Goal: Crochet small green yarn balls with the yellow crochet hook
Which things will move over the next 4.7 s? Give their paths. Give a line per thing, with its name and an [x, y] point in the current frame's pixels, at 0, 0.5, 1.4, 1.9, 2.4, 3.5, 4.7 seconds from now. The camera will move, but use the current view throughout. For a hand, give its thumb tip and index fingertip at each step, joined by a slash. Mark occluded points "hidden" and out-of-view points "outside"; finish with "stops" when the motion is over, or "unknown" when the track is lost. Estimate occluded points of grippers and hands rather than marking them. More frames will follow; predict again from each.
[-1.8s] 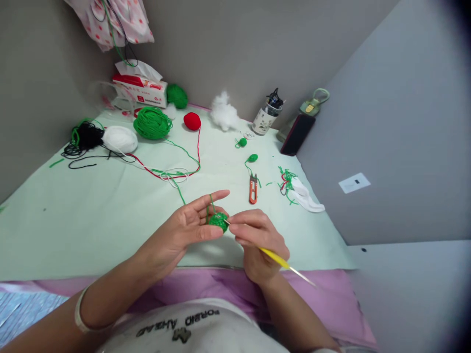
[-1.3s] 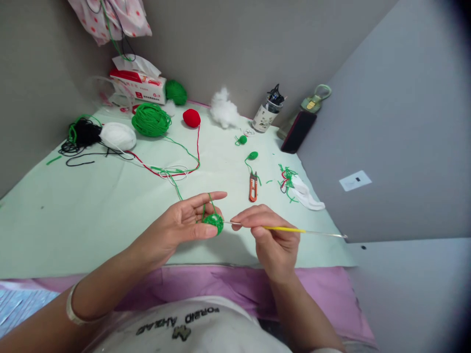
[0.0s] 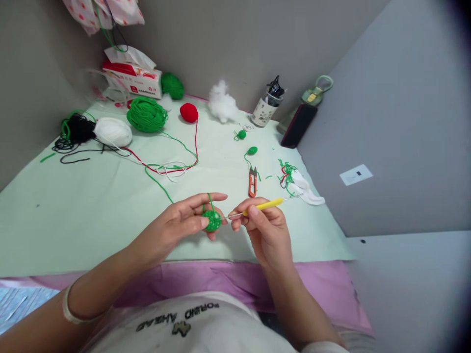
yellow crochet hook: [265, 206] [264, 205] [265, 204] [266, 207] [262, 210] [263, 224] [272, 208]
left hand: [214, 217]/[227, 198] [219, 220]/[227, 197] [219, 212]/[227, 207] [220, 211]/[227, 206] [225, 217]/[227, 194] [229, 229]/[226, 186] [225, 223]/[223, 187]
right hand: [249, 204]/[240, 211] [247, 204]/[238, 209] [250, 201]/[241, 207] [248, 204]/[238, 208] [243, 207]/[235, 209] [231, 221]/[224, 217] [248, 210]/[235, 214]

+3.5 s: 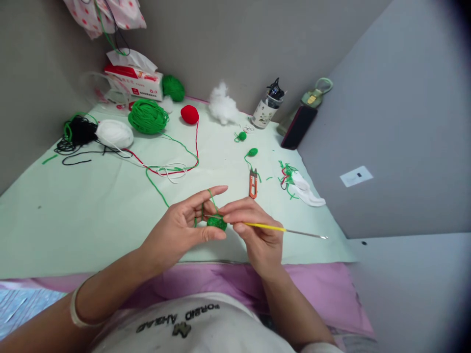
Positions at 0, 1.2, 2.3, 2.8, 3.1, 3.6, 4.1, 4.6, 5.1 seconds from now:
yellow crochet hook: [263, 227] [272, 211] [243, 280] [281, 252] [281, 228] [269, 213] [263, 207] [267, 216] [271, 229]
green crochet ball in progress: [216, 224] [211, 220] [218, 220] [214, 220] [210, 221] [206, 226] [214, 224] [222, 228] [221, 229]
left hand: [229, 231]/[227, 188] [225, 225]/[223, 189] [223, 216]/[221, 190] [226, 225]/[224, 188] [220, 218]/[223, 190] [211, 208]/[230, 201] [216, 213]/[226, 196] [222, 226]/[230, 198] [228, 234]/[227, 198]
right hand: [232, 224]/[224, 220] [248, 212]/[235, 216] [227, 233]/[211, 238] [245, 235]/[233, 227] [249, 222]/[244, 220] [250, 212]/[242, 214] [251, 204]/[241, 210] [249, 215]/[240, 217] [239, 220]/[233, 218]

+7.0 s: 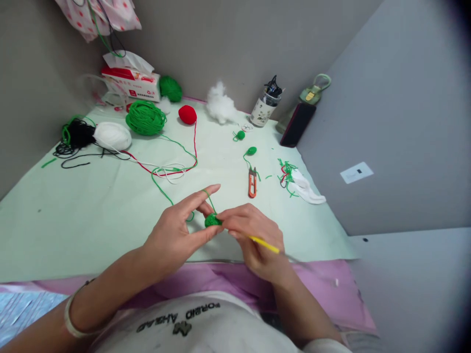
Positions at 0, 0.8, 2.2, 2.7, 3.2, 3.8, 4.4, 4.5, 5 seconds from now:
yellow crochet hook: [262, 243] [274, 265] [271, 234] [263, 220] [275, 260] [279, 264] [272, 223] [273, 220] [270, 209]
left hand: [216, 222]/[216, 187] [227, 230]/[226, 192] [225, 231]/[225, 194] [223, 227]/[213, 174] [221, 223]/[208, 173] [219, 223]/[215, 181] [225, 229]/[221, 186] [224, 224]/[225, 189] [221, 224]/[221, 189]
right hand: [234, 230]/[220, 230] [244, 239]/[228, 233] [239, 224]/[229, 222] [238, 223]/[229, 219] [241, 237]/[232, 234] [245, 241]/[227, 241] [246, 220]/[237, 218] [248, 218]/[239, 217] [253, 212]/[245, 214]

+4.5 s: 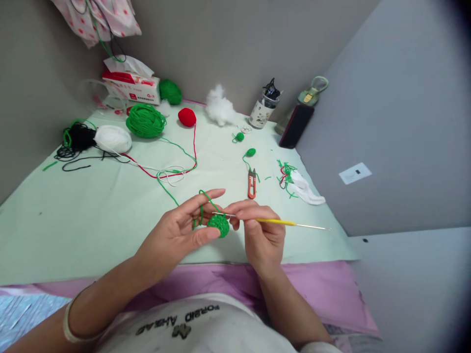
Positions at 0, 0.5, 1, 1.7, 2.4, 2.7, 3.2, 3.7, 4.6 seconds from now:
yellow crochet hook: [271, 222] [268, 210] [276, 222] [276, 239] [266, 258] [246, 278] [271, 249] [272, 256] [271, 248]
green crochet ball in progress: [219, 226] [216, 224] [213, 224] [213, 222] [208, 219] [211, 221] [212, 222] [209, 217] [212, 222]
left hand: [222, 226]/[224, 191] [220, 225]/[220, 191] [220, 225]/[221, 195] [221, 227]/[214, 193] [217, 223]/[211, 196] [214, 216]/[215, 197] [219, 225]/[212, 186] [219, 223]/[204, 183] [222, 228]/[206, 183]
right hand: [247, 219]/[238, 218] [251, 213]/[244, 216] [247, 224]/[235, 225] [243, 233]/[232, 228] [232, 239]/[222, 231] [223, 237]/[211, 235] [242, 239]/[230, 233] stops

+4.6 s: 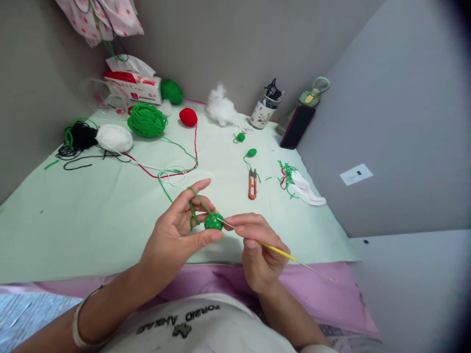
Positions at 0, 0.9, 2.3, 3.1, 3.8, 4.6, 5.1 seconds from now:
yellow crochet hook: [272, 248] [269, 229] [277, 230] [282, 242] [272, 261] [245, 285] [272, 245]
green crochet ball in progress: [213, 222] [220, 224] [223, 226] [219, 224] [218, 221] stops
left hand: [224, 228]/[208, 182] [223, 226]/[216, 187] [221, 225]/[220, 192] [217, 224]/[220, 194] [213, 217]/[215, 192] [219, 224]/[216, 203] [219, 225]/[214, 195]
right hand: [245, 239]/[235, 232] [247, 223]/[236, 221] [254, 225]/[243, 223] [254, 236]/[240, 230] [240, 241]/[228, 233] [220, 239]/[209, 243] [239, 233]/[229, 228]

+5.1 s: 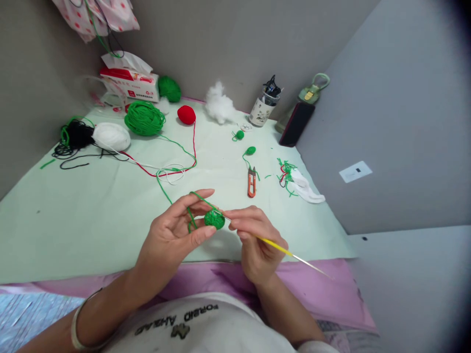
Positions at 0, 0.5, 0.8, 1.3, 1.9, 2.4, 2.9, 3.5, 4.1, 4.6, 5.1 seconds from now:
yellow crochet hook: [271, 243] [257, 263] [272, 250] [275, 222] [263, 218] [270, 223] [271, 257] [267, 227] [272, 210] [274, 214] [275, 214]
green crochet ball in progress: [215, 219] [217, 225] [212, 222] [207, 222] [213, 221] [216, 224] [215, 224] [220, 221] [230, 227] [225, 223] [229, 221]
left hand: [217, 224]/[213, 193] [222, 225]/[223, 192] [219, 224]/[216, 187] [214, 223]/[216, 191] [223, 225]/[215, 189] [223, 229]/[219, 193] stops
right hand: [238, 232]/[227, 226] [228, 235]/[221, 229] [243, 235]/[235, 229] [252, 219]/[242, 217] [248, 214]/[239, 215] [248, 219]/[240, 217] [237, 237]/[232, 229] [245, 219]/[240, 217] [262, 209]/[245, 215] [257, 213]/[244, 216] [260, 211]/[249, 215]

